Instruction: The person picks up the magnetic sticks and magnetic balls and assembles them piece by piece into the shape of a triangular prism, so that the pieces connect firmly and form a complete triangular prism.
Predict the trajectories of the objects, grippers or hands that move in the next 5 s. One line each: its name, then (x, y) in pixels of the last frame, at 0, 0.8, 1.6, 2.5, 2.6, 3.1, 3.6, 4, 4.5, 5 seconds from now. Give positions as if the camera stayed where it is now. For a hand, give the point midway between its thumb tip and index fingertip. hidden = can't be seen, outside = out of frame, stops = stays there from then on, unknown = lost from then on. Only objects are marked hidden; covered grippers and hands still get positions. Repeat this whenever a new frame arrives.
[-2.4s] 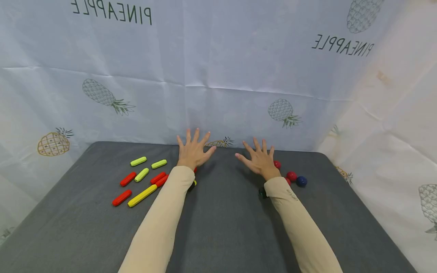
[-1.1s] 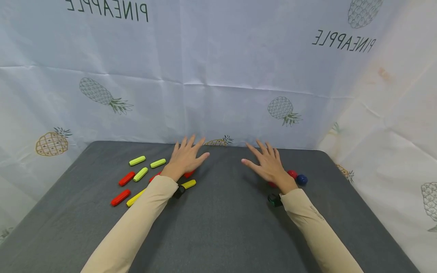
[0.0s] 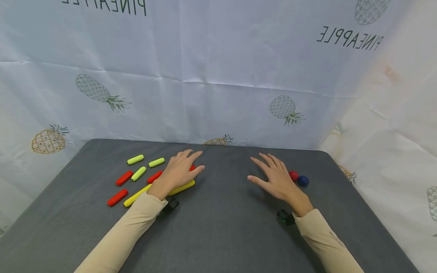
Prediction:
short red magnetic stick: (192, 168) (192, 168) (194, 173) (198, 175) (199, 176) (205, 180) (210, 186) (214, 190) (218, 197) (222, 201)
red magnetic ball: (272, 184) (272, 184) (274, 183) (263, 186) (262, 186) (257, 190) (249, 193) (244, 195) (239, 199) (236, 200)
left hand: (202, 161) (195, 172) (191, 175) (198, 178) (199, 179) (204, 184) (210, 190) (214, 194) (218, 202) (222, 206)
right hand: (251, 169) (260, 184) (271, 189) (263, 189) (262, 190) (256, 194) (247, 196) (242, 200) (237, 204) (233, 205)

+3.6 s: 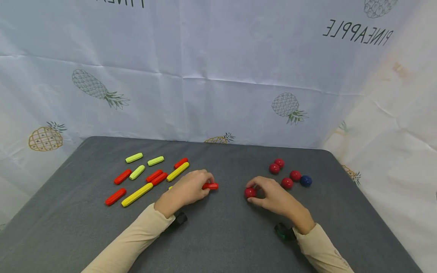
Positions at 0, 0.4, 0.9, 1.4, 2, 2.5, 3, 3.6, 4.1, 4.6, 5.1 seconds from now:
short red magnetic stick: (210, 187) (214, 191) (219, 198) (223, 202) (220, 203) (220, 203) (214, 208) (218, 213) (221, 212) (227, 210) (230, 206)
red magnetic ball: (250, 193) (245, 196) (240, 199) (237, 201) (233, 199) (231, 198) (226, 196) (220, 196) (218, 196) (217, 198) (216, 200)
left hand: (211, 190) (214, 194) (218, 202) (222, 207) (222, 207) (226, 202) (225, 200) (221, 198) (220, 202) (220, 203) (221, 206)
right hand: (248, 197) (243, 200) (237, 204) (234, 206) (240, 201) (252, 193) (262, 188) (274, 185) (278, 185) (283, 187) (279, 188)

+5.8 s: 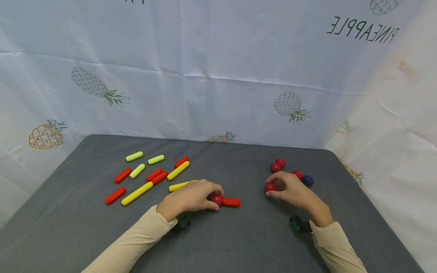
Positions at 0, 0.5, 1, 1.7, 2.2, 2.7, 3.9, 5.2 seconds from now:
short red magnetic stick: (231, 202) (232, 200) (232, 199) (232, 199) (231, 199) (231, 197) (232, 197) (233, 193)
red magnetic ball: (216, 199) (217, 199) (217, 199) (217, 198) (216, 198) (216, 196) (216, 196) (219, 188)
red magnetic ball: (270, 188) (262, 189) (253, 194) (246, 199) stops
short red magnetic stick: (181, 162) (181, 162) (181, 162) (181, 162) (181, 162) (181, 162) (180, 165) (190, 167)
left hand: (220, 207) (220, 207) (220, 206) (220, 205) (209, 190) (199, 178) (186, 168) (192, 168)
right hand: (268, 191) (260, 193) (251, 198) (242, 204) (242, 203) (242, 202) stops

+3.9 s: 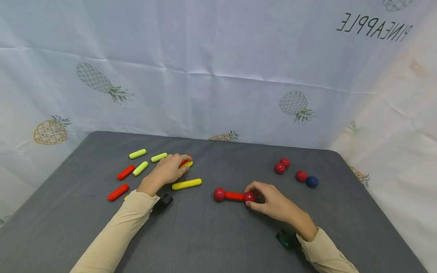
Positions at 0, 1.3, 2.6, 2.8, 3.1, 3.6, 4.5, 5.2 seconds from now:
red magnetic ball: (219, 195) (222, 187) (223, 184) (224, 184) (223, 185) (219, 194) stops
red magnetic ball: (250, 198) (250, 196) (250, 195) (250, 196) (250, 196) (249, 196) (248, 197) (243, 188)
short red magnetic stick: (183, 163) (194, 165) (214, 191) (216, 194) (216, 198) (217, 209) (223, 212) (225, 209)
left hand: (189, 166) (196, 166) (216, 194) (217, 195) (217, 193) (220, 202) (221, 209) (220, 206)
right hand: (246, 202) (247, 199) (246, 198) (246, 198) (246, 199) (246, 199) (244, 200) (260, 187)

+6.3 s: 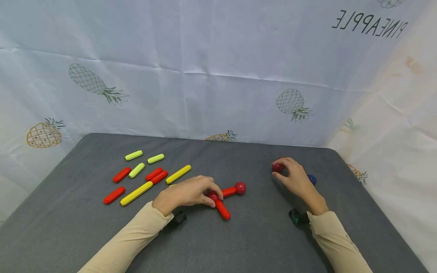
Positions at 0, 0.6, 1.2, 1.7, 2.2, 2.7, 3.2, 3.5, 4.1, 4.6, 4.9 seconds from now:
red magnetic ball: (240, 188) (240, 188) (240, 188) (240, 187) (239, 185) (236, 181) (236, 180) (235, 179) (237, 180) (241, 188) (242, 192)
short red magnetic stick: (223, 209) (222, 209) (222, 208) (222, 208) (224, 206) (225, 203) (225, 203) (227, 201) (225, 204) (221, 207) (219, 206)
red magnetic ball: (277, 168) (274, 174) (270, 179) (262, 184) (256, 189) (252, 194) (245, 203) (243, 206) (237, 217) (229, 223) (224, 223)
left hand: (217, 207) (217, 206) (217, 206) (217, 205) (218, 204) (219, 202) (219, 202) (219, 201) (219, 202) (218, 202) (217, 198)
right hand: (275, 171) (273, 176) (268, 181) (260, 188) (252, 193) (248, 198) (244, 209) (241, 211) (240, 207) (241, 199) (241, 199)

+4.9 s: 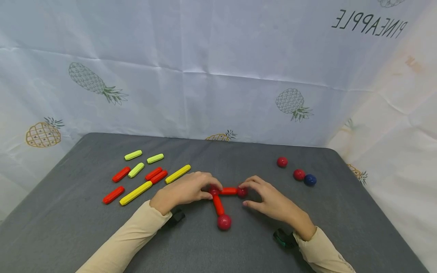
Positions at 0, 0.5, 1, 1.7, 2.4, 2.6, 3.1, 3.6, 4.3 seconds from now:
short red magnetic stick: (159, 177) (159, 177) (159, 177) (159, 177) (159, 177) (159, 177) (164, 172) (165, 170) (174, 163)
left hand: (216, 198) (207, 187) (193, 176) (174, 169) (162, 176) (162, 177) (166, 173) (165, 172) (174, 166)

